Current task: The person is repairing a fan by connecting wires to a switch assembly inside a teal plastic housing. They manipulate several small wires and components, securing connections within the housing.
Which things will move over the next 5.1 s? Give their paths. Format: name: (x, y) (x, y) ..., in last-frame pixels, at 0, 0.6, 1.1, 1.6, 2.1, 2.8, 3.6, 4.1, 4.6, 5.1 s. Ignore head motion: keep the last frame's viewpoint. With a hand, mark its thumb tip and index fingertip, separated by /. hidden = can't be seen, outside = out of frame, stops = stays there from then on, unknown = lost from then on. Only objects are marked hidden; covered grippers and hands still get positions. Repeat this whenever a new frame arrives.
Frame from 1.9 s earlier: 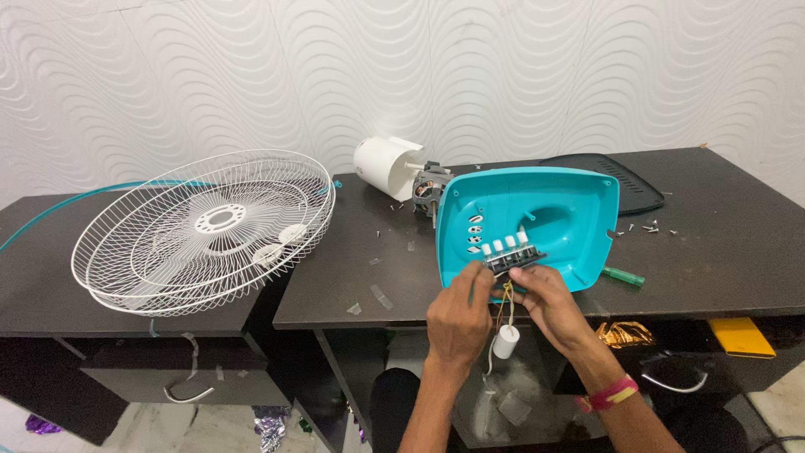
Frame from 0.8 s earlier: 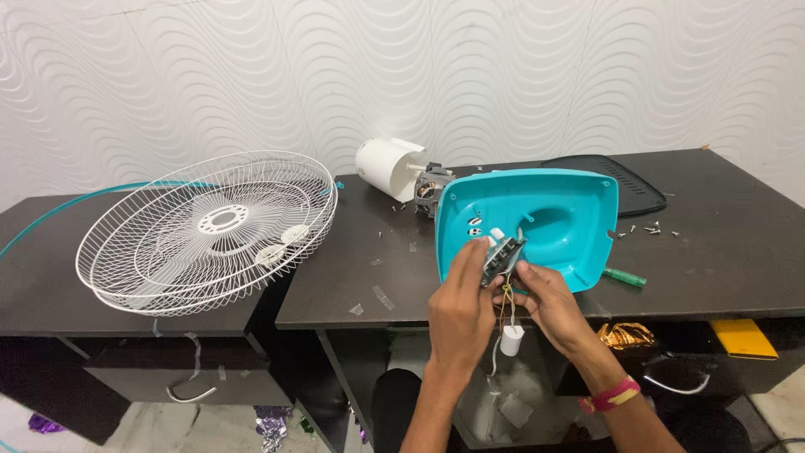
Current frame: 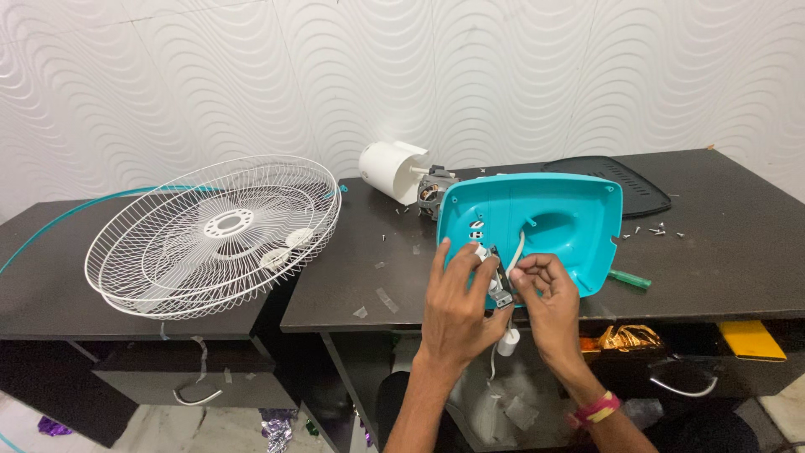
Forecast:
black switch assembly with white buttons: (494, 276) (500, 265) (505, 255) (494, 255) stops
teal plastic fan base housing: (530, 237) (530, 237) (530, 237) (534, 241) (536, 240) (539, 241) (539, 245) (542, 246) stops
white capacitor with wires: (508, 341) (509, 342) (509, 343) (507, 346) (525, 337) stops
left hand: (510, 301)/(496, 262) (533, 281)/(492, 244) (458, 244)/(426, 223) (486, 262)/(452, 212) (495, 271)/(452, 210) (485, 283)/(438, 216) (492, 271)/(456, 225) (497, 259)/(467, 234) (497, 266)/(445, 223) (496, 266)/(470, 232)
right hand: (516, 272)/(519, 266) (509, 291)/(509, 256) (507, 261)/(515, 258) (496, 258)/(509, 247) (498, 244)/(506, 238) (499, 243)/(508, 244) (484, 249)/(497, 246) (483, 248)/(500, 245) (497, 248)/(508, 240) (493, 249)/(511, 240)

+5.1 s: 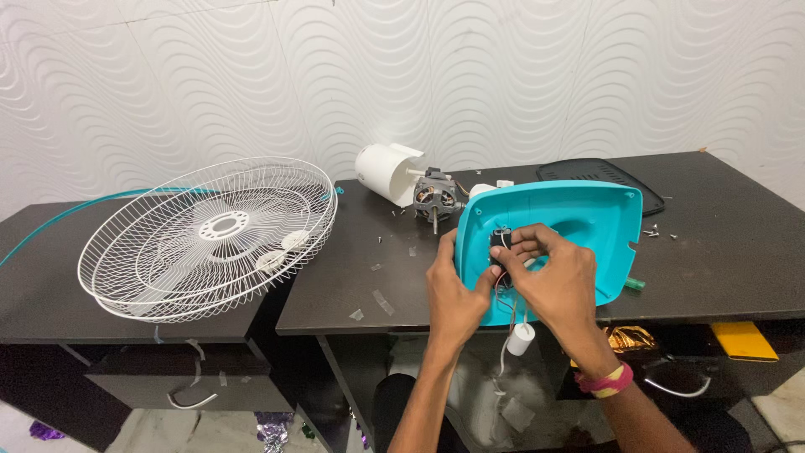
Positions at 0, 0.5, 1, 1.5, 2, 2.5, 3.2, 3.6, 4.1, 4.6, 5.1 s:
left hand: (497, 267)/(471, 233) (497, 266)/(471, 224) (500, 270)/(468, 226) (497, 267)/(477, 248) (495, 267)/(474, 256) (489, 260)/(472, 246) stops
right hand: (495, 250)/(513, 241) (510, 250)/(512, 240) (510, 259)/(509, 240) (503, 293)/(511, 239) (505, 293)/(509, 240) (501, 290)/(501, 217) (501, 289)/(501, 218) (500, 288)/(503, 221) stops

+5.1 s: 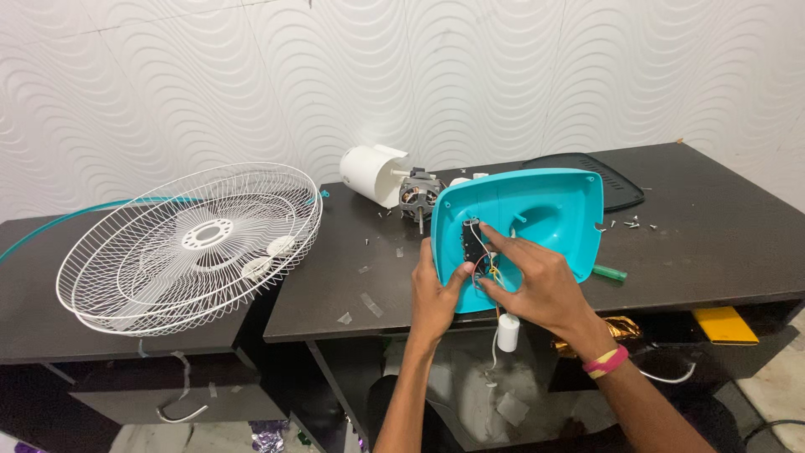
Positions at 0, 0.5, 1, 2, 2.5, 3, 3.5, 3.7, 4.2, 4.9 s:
left hand: (473, 260)/(454, 244) (477, 261)/(453, 242) (476, 261)/(427, 218) (479, 261)/(430, 215) stops
right hand: (482, 284)/(484, 222) (477, 253)/(486, 214) (472, 239)/(491, 210) (481, 229)/(489, 219) (480, 226)/(490, 221) (475, 226)/(492, 224) (469, 226)/(488, 219) stops

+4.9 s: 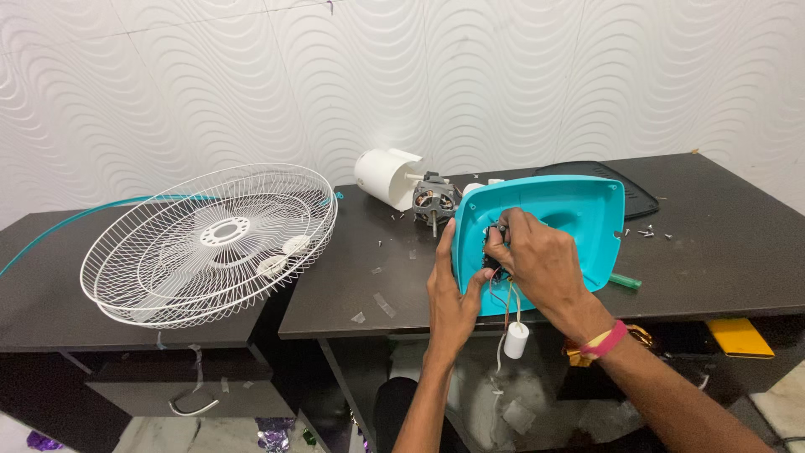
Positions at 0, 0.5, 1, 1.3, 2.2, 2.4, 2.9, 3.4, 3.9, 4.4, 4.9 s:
white capacitor with wires: (516, 340) (515, 340) (538, 349) (532, 350) (524, 344) (522, 346) (524, 348) stops
left hand: (495, 267)/(450, 220) (496, 267)/(448, 219) (493, 267)/(451, 222) (493, 266)/(451, 217) (491, 277)/(449, 234) (489, 281)/(462, 251) (513, 274)/(502, 261) (514, 270)/(511, 269) (518, 263)/(511, 249) (473, 238)/(474, 258) (424, 246)/(431, 254)
right hand: (485, 233)/(506, 225) (490, 226)/(505, 227) (530, 261)/(534, 248) (538, 298)/(542, 277) (528, 270)/(526, 268) (524, 267)/(523, 265) (520, 279)/(518, 272) (517, 282)/(517, 276) (521, 281)/(518, 273) (529, 283)/(524, 283) (531, 281)/(526, 284)

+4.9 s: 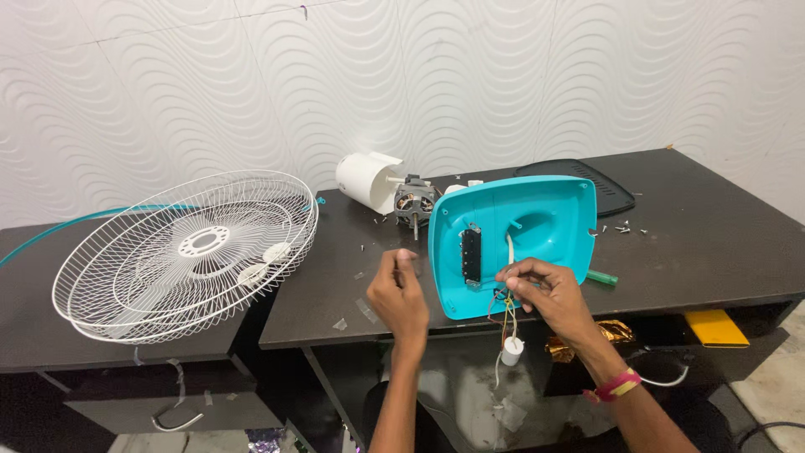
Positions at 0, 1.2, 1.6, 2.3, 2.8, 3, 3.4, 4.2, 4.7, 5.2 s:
left hand: (402, 250)/(411, 257) (449, 277)/(440, 268) (460, 274)/(447, 263) (480, 257)/(462, 228) (479, 258)/(462, 229) (485, 262)/(447, 251) (475, 270)/(454, 253) (473, 273)/(450, 258) (477, 272)/(453, 262) (483, 274)/(465, 270)
right hand: (511, 279)/(507, 283) (513, 277)/(507, 279) (511, 275)/(504, 277) (497, 258)/(494, 256) (493, 258)/(489, 249) (494, 260)/(482, 251) (499, 257)/(491, 251) (501, 267)/(492, 259) (502, 276)/(499, 270) (502, 279)/(499, 272)

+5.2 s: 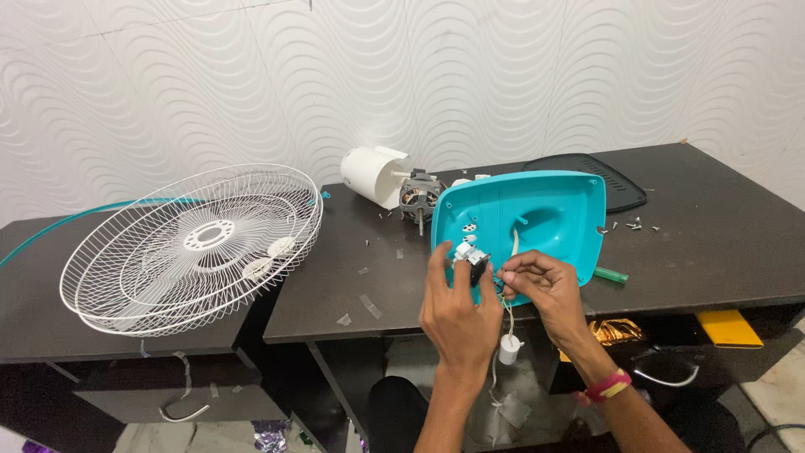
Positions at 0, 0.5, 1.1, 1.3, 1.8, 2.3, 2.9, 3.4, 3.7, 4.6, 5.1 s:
left hand: (488, 270)/(469, 266) (490, 268)/(466, 264) (489, 262)/(468, 252) (487, 270)/(472, 247) (476, 268)/(452, 244) (476, 263)/(450, 247) (474, 268)/(445, 251) (490, 264)/(447, 245) (498, 270)/(466, 245) (506, 260)/(485, 227) (489, 247)/(464, 230)
right hand: (507, 275)/(504, 269) (508, 274)/(507, 268) (508, 275)/(505, 269) (509, 279)/(504, 269) (509, 280)/(506, 273) (512, 279)/(507, 272) (512, 277)/(507, 272) (511, 275)/(507, 270) (510, 275)/(506, 270) (531, 259)/(527, 269) (513, 290)/(504, 274)

